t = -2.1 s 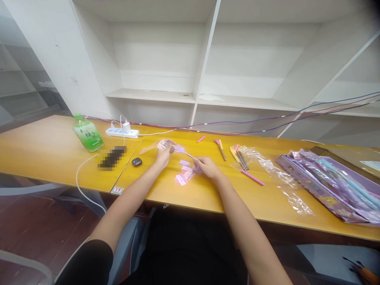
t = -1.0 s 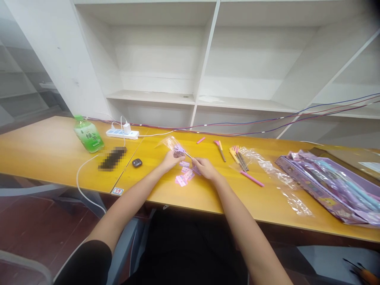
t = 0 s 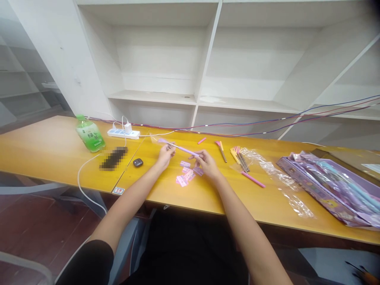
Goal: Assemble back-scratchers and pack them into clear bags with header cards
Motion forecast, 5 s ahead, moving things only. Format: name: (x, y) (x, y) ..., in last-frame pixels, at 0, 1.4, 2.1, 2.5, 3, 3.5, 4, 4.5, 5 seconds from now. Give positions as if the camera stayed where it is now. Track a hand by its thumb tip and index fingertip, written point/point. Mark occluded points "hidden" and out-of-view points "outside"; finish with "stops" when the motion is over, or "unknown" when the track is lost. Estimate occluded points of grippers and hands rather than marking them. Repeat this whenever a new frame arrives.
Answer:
purple back-scratcher: (185, 150) (185, 157) (183, 157) (181, 157) (182, 153) (190, 148) (189, 147) stops
clear plastic bag: (176, 146) (182, 153) (180, 153) (179, 153) (180, 148) (190, 142) (188, 140) (185, 140) (185, 139)
left hand: (178, 147)/(175, 143) (191, 160)/(189, 165) (189, 159)/(186, 159) (187, 158)/(185, 158) (191, 160)/(189, 157) (192, 174)/(194, 165) (192, 167)/(191, 163) (191, 168)/(190, 162) (188, 165)/(188, 160)
right hand: (194, 156)/(195, 156) (192, 159)/(188, 159) (188, 162)/(189, 163) (186, 168)/(186, 166) (185, 166)/(187, 164) (186, 171)/(186, 162) (186, 169)/(187, 163) (187, 167)/(192, 166) (190, 165)/(189, 163)

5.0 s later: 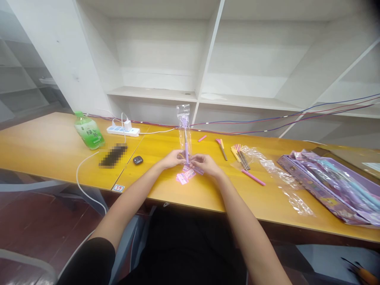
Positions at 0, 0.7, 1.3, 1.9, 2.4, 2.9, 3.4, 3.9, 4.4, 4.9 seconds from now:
purple back-scratcher: (186, 144) (178, 147) (181, 146) (181, 149) (181, 149) (180, 151) (180, 157) (175, 162) (171, 172) (169, 169)
clear plastic bag: (185, 137) (178, 143) (183, 143) (184, 147) (184, 147) (183, 149) (185, 154) (180, 159) (172, 169) (171, 167)
pink header card: hidden (199, 170) (198, 166) (199, 164) (199, 166) (202, 165) (205, 159) (202, 154) hidden hidden
left hand: (189, 163)/(189, 157) (182, 150)/(182, 146) (177, 154)/(180, 149) (178, 154)/(181, 151) (178, 155)/(180, 152) (180, 155)/(180, 153) (179, 155)/(179, 155) (181, 157)/(181, 151) (186, 158)/(183, 155) (189, 161)/(189, 155)
right hand: (190, 163)/(190, 161) (194, 160)/(195, 163) (199, 168)/(199, 166) (200, 168)/(202, 163) (198, 169)/(199, 165) (198, 169)/(197, 164) (202, 153)/(202, 151) (199, 152)/(201, 150) (190, 156)/(192, 158) (190, 159)/(190, 159)

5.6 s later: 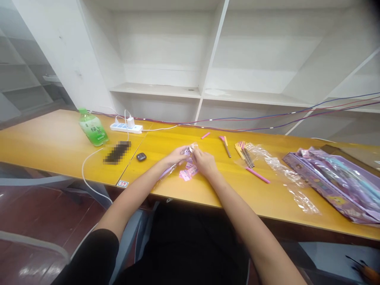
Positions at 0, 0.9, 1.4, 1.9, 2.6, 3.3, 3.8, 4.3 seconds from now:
purple back-scratcher: (172, 166) (173, 167) (171, 171) (172, 172) (171, 174) stops
clear plastic bag: (175, 164) (175, 164) (173, 168) (174, 170) (174, 172) stops
pink header card: hidden (209, 146) (201, 155) (199, 154) (197, 155) (197, 157) (204, 152) (206, 151)
left hand: (192, 158)/(195, 150) (192, 148)/(192, 145) (190, 146)/(184, 149) (189, 152)/(188, 151) (190, 155)/(191, 154) (189, 153)/(191, 158) (188, 158)/(193, 148) (186, 157)/(197, 150)
right hand: (193, 153)/(195, 156) (208, 147)/(208, 147) (199, 155)/(199, 152) (197, 153)/(194, 153) (193, 155)/(193, 155) (193, 157)/(192, 157) (200, 150)/(199, 152) (202, 148)/(204, 150)

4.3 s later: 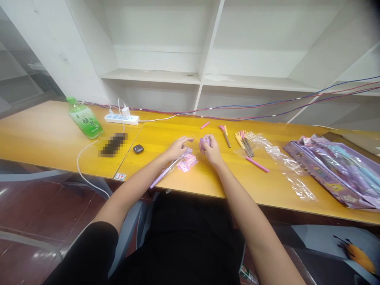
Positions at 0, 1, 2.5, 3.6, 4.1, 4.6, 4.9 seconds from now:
pink header card: (205, 142) (199, 138) (198, 138) (198, 138) (196, 139) (196, 141) (195, 142)

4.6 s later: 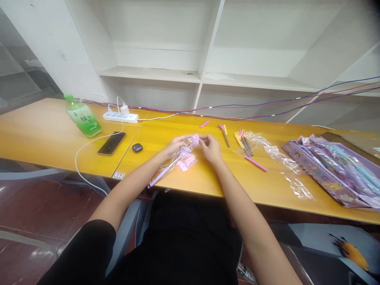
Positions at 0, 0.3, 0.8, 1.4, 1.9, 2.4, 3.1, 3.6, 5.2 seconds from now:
pink header card: (195, 140) (193, 141) (193, 142) (191, 143) (191, 144) (189, 144) (188, 145) (183, 135) hidden
left hand: (188, 147)/(194, 137) (188, 147)/(195, 136) (188, 146)/(195, 137) (187, 149)/(194, 132) (190, 151)/(195, 132) (192, 149)/(193, 137) (190, 144)/(190, 142) (180, 133)/(181, 132) (179, 138)/(180, 133)
right hand: (199, 139)/(199, 140) (198, 141)/(198, 142) (197, 142)/(197, 142) (198, 144)/(192, 141) (194, 142)/(197, 138) (193, 145)/(192, 143) (189, 146)/(191, 147) (178, 149)/(183, 156) unknown

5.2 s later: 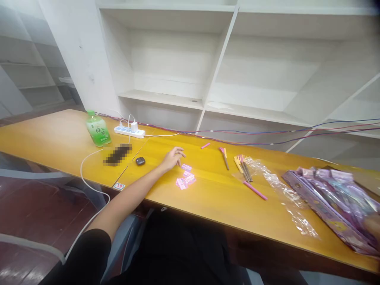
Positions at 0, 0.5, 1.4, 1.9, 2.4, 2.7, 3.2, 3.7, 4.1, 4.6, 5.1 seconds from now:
pink back-scratcher with metal shaft: (225, 158) (225, 158) (225, 158) (220, 154) (209, 152) (203, 151) (207, 157) (214, 168) (216, 169) (209, 158) (206, 161)
short pink handle sleeve: (205, 146) (205, 146) (205, 146) (205, 146) hidden hidden hidden (205, 164) (208, 167) (204, 159) (198, 158)
left hand: (181, 155)/(182, 151) (182, 159)/(185, 154) (187, 163)/(191, 161) (189, 167)/(194, 163) (190, 168)/(196, 166) (190, 167)/(195, 165) (182, 158)/(185, 156) (178, 162)/(179, 163) (177, 158)/(180, 158) stops

